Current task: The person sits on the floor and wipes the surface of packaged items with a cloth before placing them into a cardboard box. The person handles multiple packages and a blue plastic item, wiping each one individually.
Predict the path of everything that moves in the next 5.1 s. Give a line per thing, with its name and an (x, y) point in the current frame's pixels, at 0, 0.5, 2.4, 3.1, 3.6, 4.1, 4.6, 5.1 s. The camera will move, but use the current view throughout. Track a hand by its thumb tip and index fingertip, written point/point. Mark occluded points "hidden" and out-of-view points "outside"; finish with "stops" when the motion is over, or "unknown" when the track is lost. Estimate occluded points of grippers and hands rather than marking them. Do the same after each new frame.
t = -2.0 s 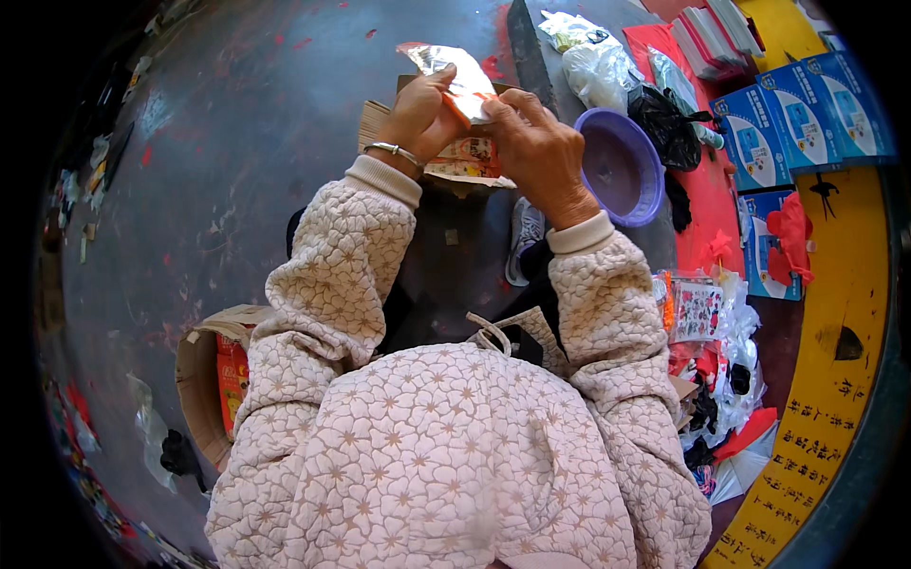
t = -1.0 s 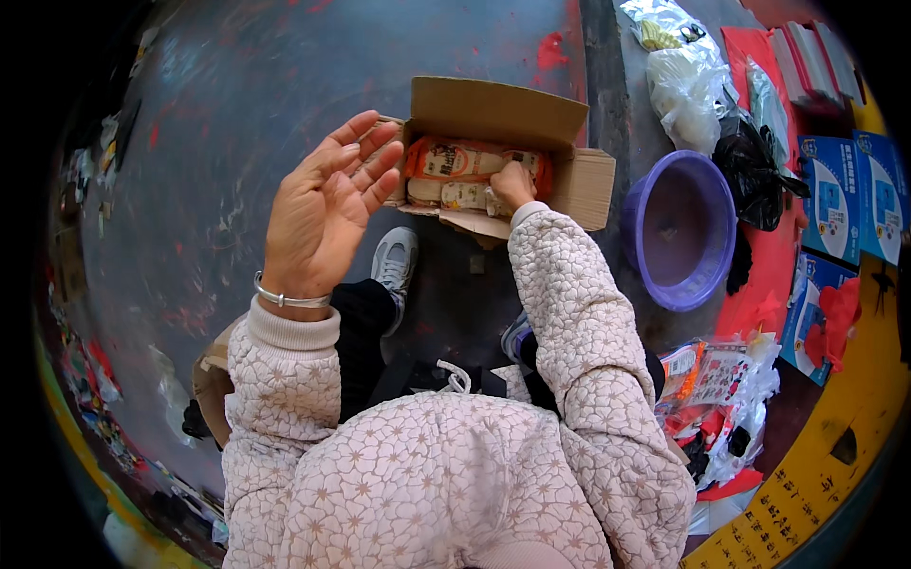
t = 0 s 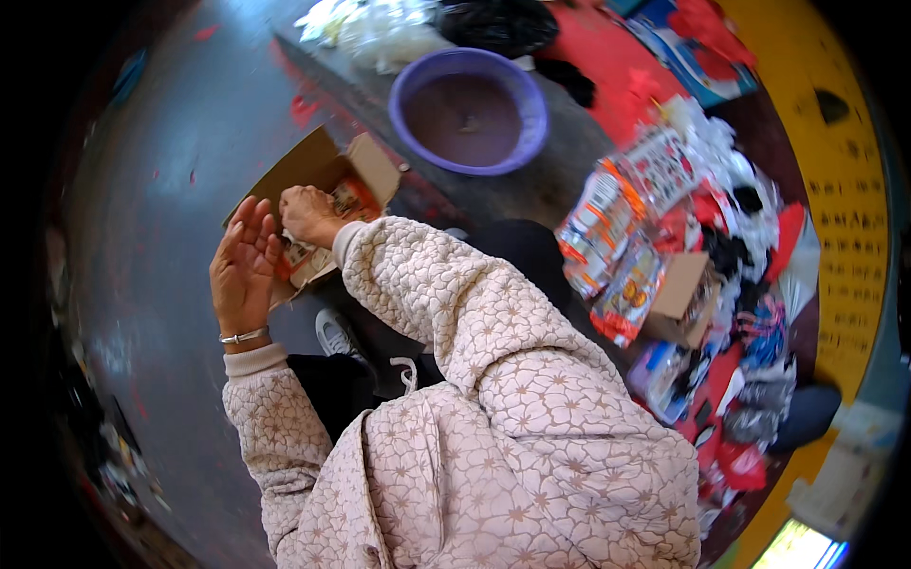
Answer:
crumpled white cloth: (521, 267) (631, 296) hidden (589, 282) (587, 271) (586, 259) (594, 265) (600, 293)
blue and white insole: (599, 196) (599, 196) (599, 196) (599, 196) (599, 196) (611, 213) (617, 221) (613, 226)
left hand: (236, 228)/(251, 198) (273, 227)/(283, 250) (587, 249)/(589, 242) (592, 250)/(594, 248) (591, 251)/(592, 246) (593, 254)/(594, 247) (590, 253)/(593, 250) (626, 258)/(614, 229)
right hand: (285, 208)/(285, 213) (641, 266)/(636, 279) (636, 268)/(634, 269) (611, 275)/(605, 277) (604, 239)/(611, 250) (594, 230)/(593, 236) (614, 244)/(609, 245) (602, 261)/(593, 246)

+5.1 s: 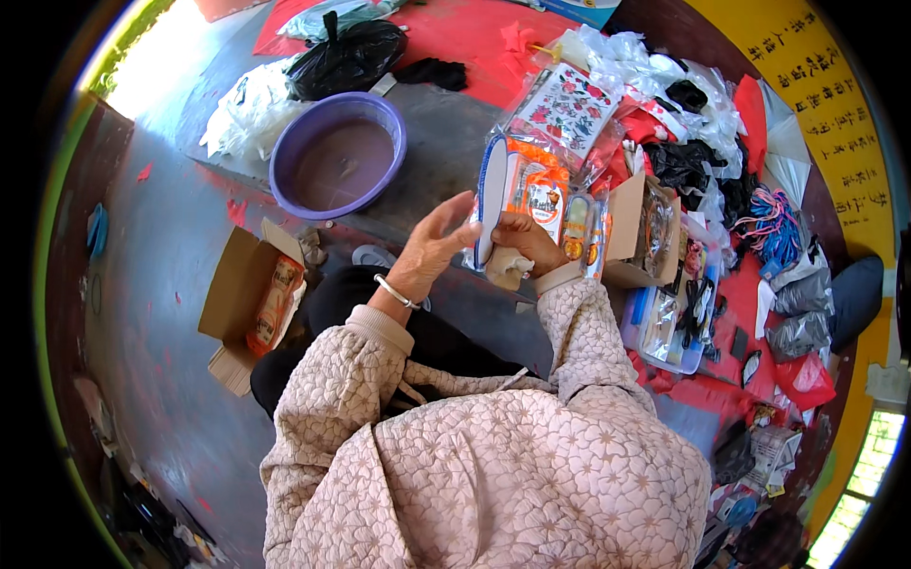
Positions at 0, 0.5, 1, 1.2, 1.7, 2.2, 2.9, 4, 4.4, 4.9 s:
crumpled white cloth: (507, 266) (502, 287) (492, 292) (498, 300) (482, 307) (464, 218) (509, 218) hidden hidden hidden
blue and white insole: (491, 192) (478, 209) (456, 217) (456, 232) (431, 238) (459, 293) (448, 239) (426, 215) stops
left hand: (476, 222)/(473, 196) (490, 239)/(487, 215) (449, 213)/(472, 204) (458, 226)/(475, 213) (440, 222)/(456, 206) (467, 245)/(481, 233) (431, 214)/(484, 228) (417, 208)/(431, 206) (412, 204)/(438, 209) (410, 202)/(435, 208)
right hand: (492, 233)/(477, 223) (484, 250)/(462, 237) (470, 249)/(454, 242) (473, 258)/(454, 248) (464, 264)/(452, 262) (448, 202)/(450, 194) (493, 174)/(493, 172) (490, 208)/(515, 206) (497, 213)/(511, 213) (537, 208)/(542, 207)

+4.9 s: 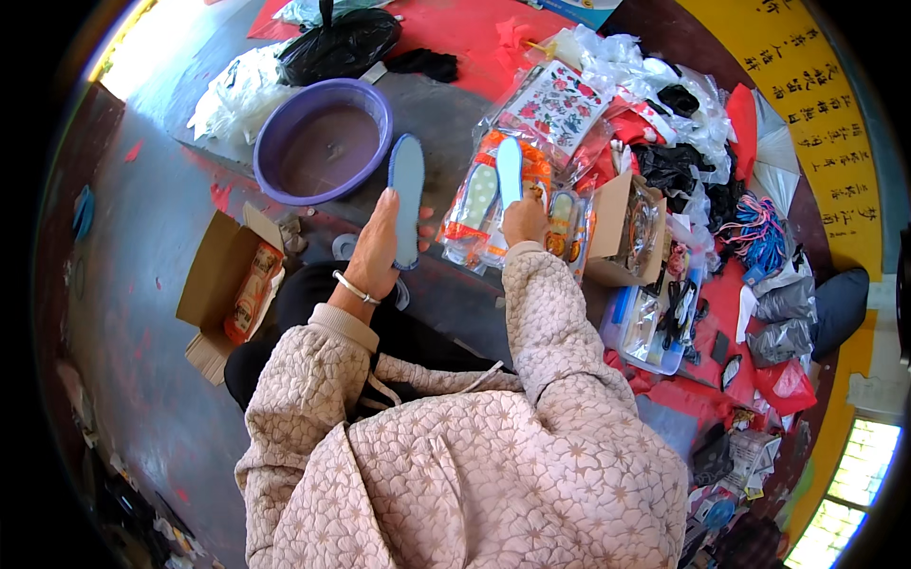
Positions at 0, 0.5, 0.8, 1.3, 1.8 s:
crumpled white cloth: hidden (534, 243) (528, 267) (477, 287) (480, 290)
blue and white insole: (510, 174) (531, 189) (493, 178) (414, 198) (407, 204)
left hand: (390, 191)/(415, 197) (381, 188)/(420, 194) (388, 187)/(417, 184) (411, 194)/(430, 188) (421, 200)/(441, 195)
right hand: (519, 203)/(524, 202) (547, 214)/(542, 215) (528, 221)/(507, 223) (460, 234)/(447, 235) (452, 243)/(443, 242)

